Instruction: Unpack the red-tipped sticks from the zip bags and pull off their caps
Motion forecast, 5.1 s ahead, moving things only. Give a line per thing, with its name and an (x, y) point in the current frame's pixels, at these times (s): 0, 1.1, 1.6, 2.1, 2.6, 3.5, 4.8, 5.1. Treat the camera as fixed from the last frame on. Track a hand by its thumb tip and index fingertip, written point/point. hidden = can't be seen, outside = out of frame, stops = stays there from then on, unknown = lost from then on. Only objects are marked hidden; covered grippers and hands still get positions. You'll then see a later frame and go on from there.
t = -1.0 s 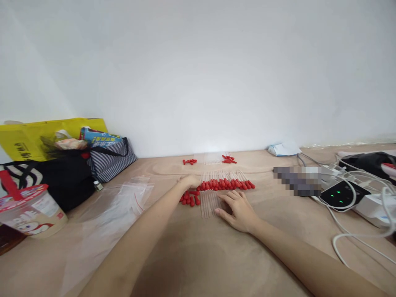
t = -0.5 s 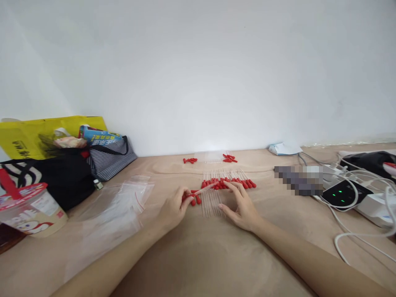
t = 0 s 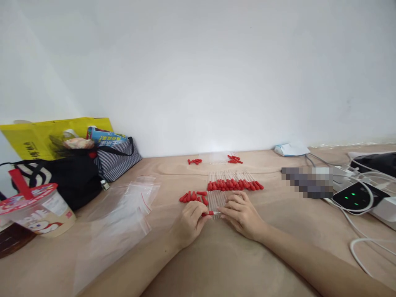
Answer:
red rubber cap: (208, 214) (196, 213) (178, 191) (185, 195) (184, 197) hidden hidden hidden
clear glass dropper tube: (219, 213) (229, 206) (233, 200) (229, 204) (229, 206) hidden hidden hidden
red rubber cap: hidden hidden hidden (209, 187) (209, 187) (208, 186) (212, 221) (211, 222)
clear glass dropper tube: hidden hidden hidden hidden hidden (208, 177) (220, 220) (220, 221)
left hand: (209, 215)/(207, 216) (195, 212)/(200, 211) (181, 191)/(177, 183) (184, 189)/(185, 189) (178, 187)/(181, 185) (208, 181)/(204, 185) (215, 223)/(213, 223) (212, 224)/(211, 227)
right hand: (222, 214)/(217, 210) (238, 208)/(234, 207) (239, 200)/(231, 194) (232, 200)/(227, 197) (234, 196)/(232, 203) (235, 195)/(230, 198) (224, 221)/(222, 222) (225, 221)/(224, 223)

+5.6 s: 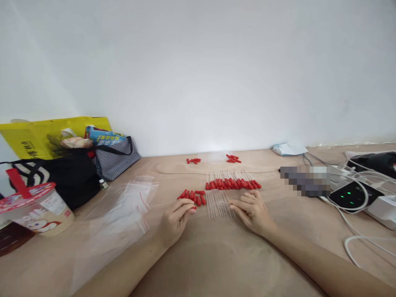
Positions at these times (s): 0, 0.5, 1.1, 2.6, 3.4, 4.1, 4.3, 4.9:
red rubber cap: (192, 210) (171, 192) (177, 198) hidden hidden hidden hidden hidden
clear glass dropper tube: (225, 205) (231, 199) (229, 204) hidden hidden hidden hidden hidden
red rubber cap: (207, 186) (207, 186) (207, 186) hidden (201, 212) (206, 218) (207, 222) (187, 210)
clear glass dropper tube: hidden hidden hidden hidden (213, 212) (215, 218) (215, 221) (227, 210)
left hand: (191, 208)/(196, 208) (174, 192)/(173, 187) (174, 190)/(178, 199) (206, 169)/(204, 171) (205, 213)/(202, 214) (210, 222)/(209, 220) (209, 225)/(207, 224) (193, 212)/(195, 215)
right hand: (233, 207)/(229, 206) (237, 199)/(230, 194) (233, 201)/(229, 198) (232, 200)/(229, 198) (217, 217)/(212, 208) (219, 219)/(215, 220) (219, 221)/(218, 222) (232, 212)/(229, 213)

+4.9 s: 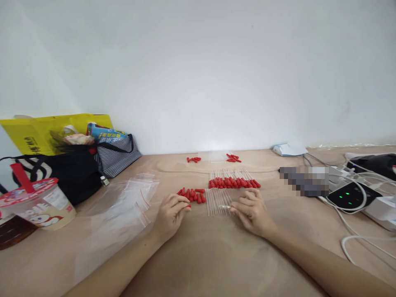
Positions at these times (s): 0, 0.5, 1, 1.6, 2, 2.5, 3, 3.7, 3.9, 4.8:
red rubber cap: (187, 207) (177, 186) (178, 195) hidden hidden hidden hidden hidden hidden hidden
clear glass dropper tube: (226, 207) (228, 194) (228, 202) hidden hidden hidden hidden hidden hidden hidden
red rubber cap: (210, 184) (210, 184) (210, 184) (210, 184) (211, 182) (205, 206) (208, 211) (185, 203) (176, 190) (176, 193)
clear glass dropper tube: hidden hidden hidden hidden (211, 174) (218, 201) (220, 211) (232, 204) (230, 196) (229, 201)
left hand: (193, 209)/(195, 211) (178, 188)/(176, 179) (187, 191)/(185, 190) (202, 189)/(198, 189) (215, 184)/(210, 185) (201, 209)/(201, 207) (210, 217)/(211, 209) (186, 202)/(190, 203) (176, 191)/(179, 186) (177, 187)/(178, 188)
right hand: (231, 209)/(228, 211) (232, 196)/(226, 193) (226, 200)/(222, 196) (224, 200)/(223, 195) (229, 195)/(226, 193) (224, 208)/(222, 189) (223, 213)/(219, 211) (237, 206)/(234, 206) (236, 199)/(231, 196) (230, 199)/(226, 193)

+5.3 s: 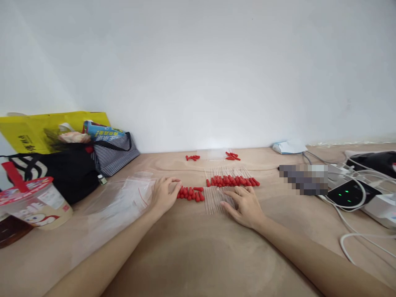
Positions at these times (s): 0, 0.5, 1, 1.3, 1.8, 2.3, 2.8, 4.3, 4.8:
red rubber cap: (208, 183) (209, 182) (203, 194) (199, 206) (197, 211) (204, 215) (207, 217) (182, 184) (183, 184)
clear glass dropper tube: hidden (210, 173) (211, 185) (213, 197) (218, 206) (215, 214) (217, 216) (232, 200) (233, 200)
left hand: (180, 182)/(179, 181) (212, 179)/(207, 180) (199, 170)/(199, 173) (201, 205)/(199, 206) (205, 212)/(202, 210) (210, 218)/(207, 215) (211, 222)/(205, 221) (186, 180)/(183, 185) (185, 182)/(186, 183)
right hand: (224, 202)/(224, 194) (229, 200)/(225, 192) (231, 194)/(228, 190) (240, 188)/(236, 184) (236, 190)/(234, 191) (220, 216)/(214, 210) (223, 216)/(222, 218) (235, 198)/(232, 197) (238, 191)/(236, 188)

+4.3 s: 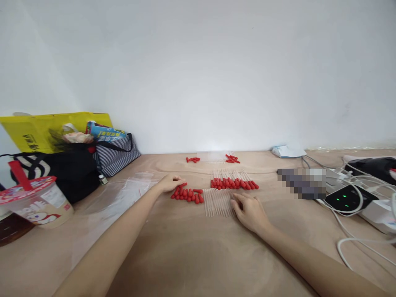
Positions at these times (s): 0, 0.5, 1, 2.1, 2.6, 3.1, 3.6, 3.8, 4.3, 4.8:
red rubber cap: hidden hidden (233, 184) (216, 216) (225, 212) (234, 198) (235, 199) (232, 200) (195, 198) hidden
clear glass dropper tube: hidden hidden hidden (207, 215) (196, 212) (197, 192) (215, 197) hidden hidden hidden
left hand: (186, 181)/(183, 187) (185, 184)/(186, 185) (195, 210)/(191, 215) (204, 215)/(205, 215) (194, 211)/(194, 216) (190, 200)/(198, 191) (216, 204)/(219, 195) (223, 215)/(219, 197) (200, 193)/(202, 190) (173, 187)/(172, 191)
right hand: (234, 200)/(231, 200) (237, 193)/(236, 191) (232, 184)/(227, 182) (216, 221)/(213, 214) (228, 212)/(227, 215) (235, 200)/(229, 195) (235, 201)/(233, 200) (231, 203)/(235, 201) (231, 201)/(233, 197) (241, 186)/(240, 183)

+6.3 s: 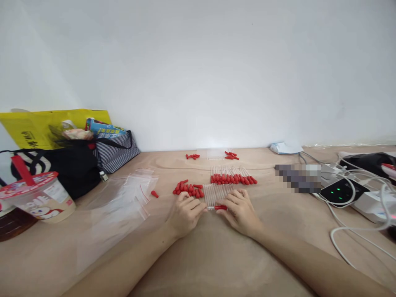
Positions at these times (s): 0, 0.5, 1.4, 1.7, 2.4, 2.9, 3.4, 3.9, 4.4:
red rubber cap: (155, 194) (155, 194) (155, 194) (155, 194) (155, 194) (162, 192) (167, 191) (170, 190) (173, 189)
red rubber cap: (220, 207) (220, 212) (241, 187) (241, 187) (240, 187) (240, 186) hidden hidden hidden
clear glass dropper tube: (209, 208) (208, 212) (170, 181) (169, 179) (208, 189) (206, 197) (206, 197) (206, 197) hidden
red-capped glass dropper: hidden hidden hidden hidden hidden hidden hidden (232, 178) (222, 193)
left hand: (205, 208)/(206, 210) (203, 209)/(204, 213) (166, 188)/(171, 179) (166, 188)/(171, 178) (212, 201)/(212, 190) (163, 189)/(161, 186) (155, 192)/(157, 190) (168, 185)/(170, 184) (201, 197)/(202, 191)
right hand: (219, 211)/(217, 207) (219, 213)/(219, 212) (242, 189)/(239, 188) (240, 190)/(242, 192) (240, 189)/(242, 192) (241, 188)/(240, 190) (225, 181)/(223, 177) (232, 180)/(229, 177) (236, 194)/(233, 192)

